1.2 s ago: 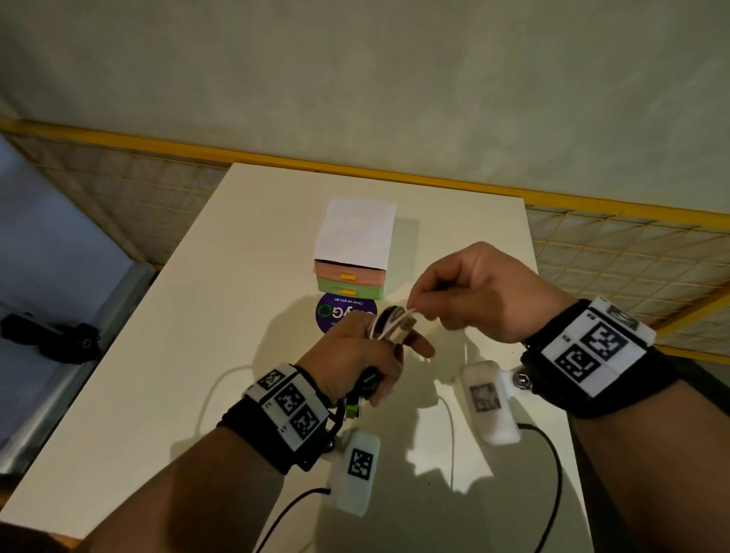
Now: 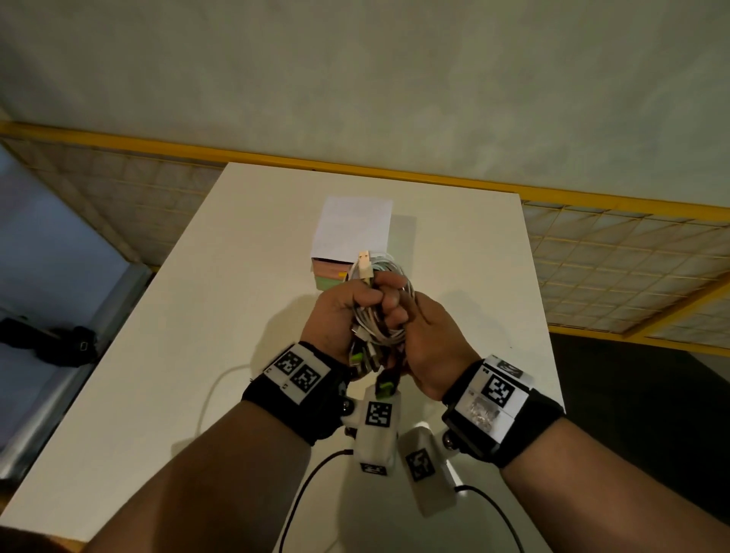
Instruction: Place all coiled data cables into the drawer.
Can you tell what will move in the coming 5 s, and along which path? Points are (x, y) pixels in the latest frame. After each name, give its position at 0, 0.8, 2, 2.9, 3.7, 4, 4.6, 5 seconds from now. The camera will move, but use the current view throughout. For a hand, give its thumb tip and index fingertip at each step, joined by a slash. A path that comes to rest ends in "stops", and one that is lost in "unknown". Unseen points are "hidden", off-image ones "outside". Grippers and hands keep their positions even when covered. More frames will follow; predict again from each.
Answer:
bundle of coiled white and black data cables: (379, 310) (389, 288) (406, 290) (430, 273) (404, 281) (405, 289) (404, 284) (369, 302)
green drawer with yellow handle: (335, 283) (335, 283) (335, 283) (342, 280) (342, 291) (349, 292) (349, 306) (331, 295)
left hand: (391, 300)/(405, 283) (399, 284)/(405, 284) (397, 271)/(418, 285) (345, 293)/(354, 297) (348, 308)/(344, 312) (356, 291)/(353, 298) (357, 306)/(362, 289) (349, 293)/(356, 317)
right hand: (390, 285)/(372, 307) (409, 264)/(401, 279) (386, 295)/(403, 272) (400, 280)/(418, 273) (372, 286)/(389, 275) (382, 299)/(394, 286) (376, 294)/(389, 272) (347, 313)/(355, 293)

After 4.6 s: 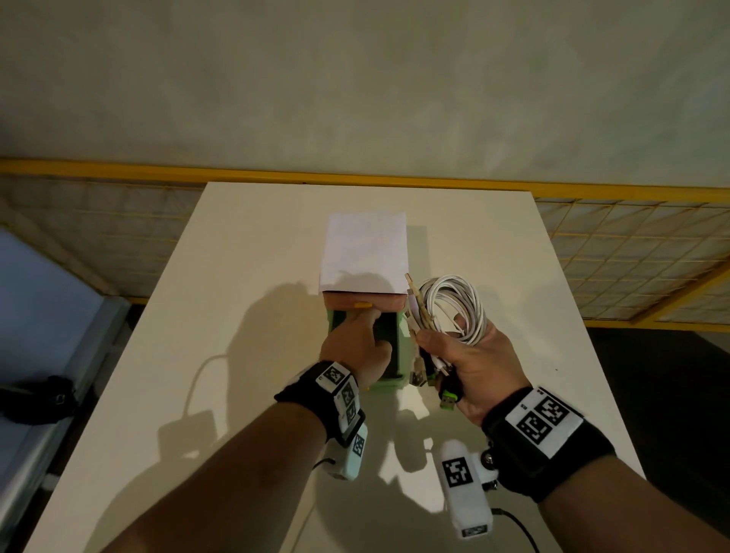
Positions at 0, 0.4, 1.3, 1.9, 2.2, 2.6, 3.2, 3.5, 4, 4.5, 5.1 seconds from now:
bundle of coiled white and black data cables: (447, 323) (406, 347) (362, 338) (362, 338) (364, 336) (370, 332) (371, 334) (372, 332) (366, 337) (364, 336) (365, 323)
green drawer with yellow handle: (374, 347) (359, 343) (359, 343) (359, 343) (359, 343) (359, 343) (359, 343) (359, 343) (359, 343) (361, 343) (357, 326)
left hand: (383, 344)/(384, 321) (380, 338)/(391, 366) (350, 324)/(337, 350) (344, 338)/(338, 359) (349, 337)/(342, 346) (359, 350)/(353, 349) (368, 365)/(365, 360) (364, 384)/(367, 342) (333, 371)/(353, 336) (339, 377)/(319, 309) (339, 356)/(344, 286)
right hand: (416, 339)/(426, 308) (381, 364)/(386, 336) (369, 318)/(372, 318) (370, 337)/(387, 336) (374, 348)/(372, 360) (389, 351)/(391, 353) (376, 387)/(385, 371) (367, 363)/(380, 367) (390, 388)/(378, 337) (386, 379)/(391, 330) (375, 360)/(392, 288)

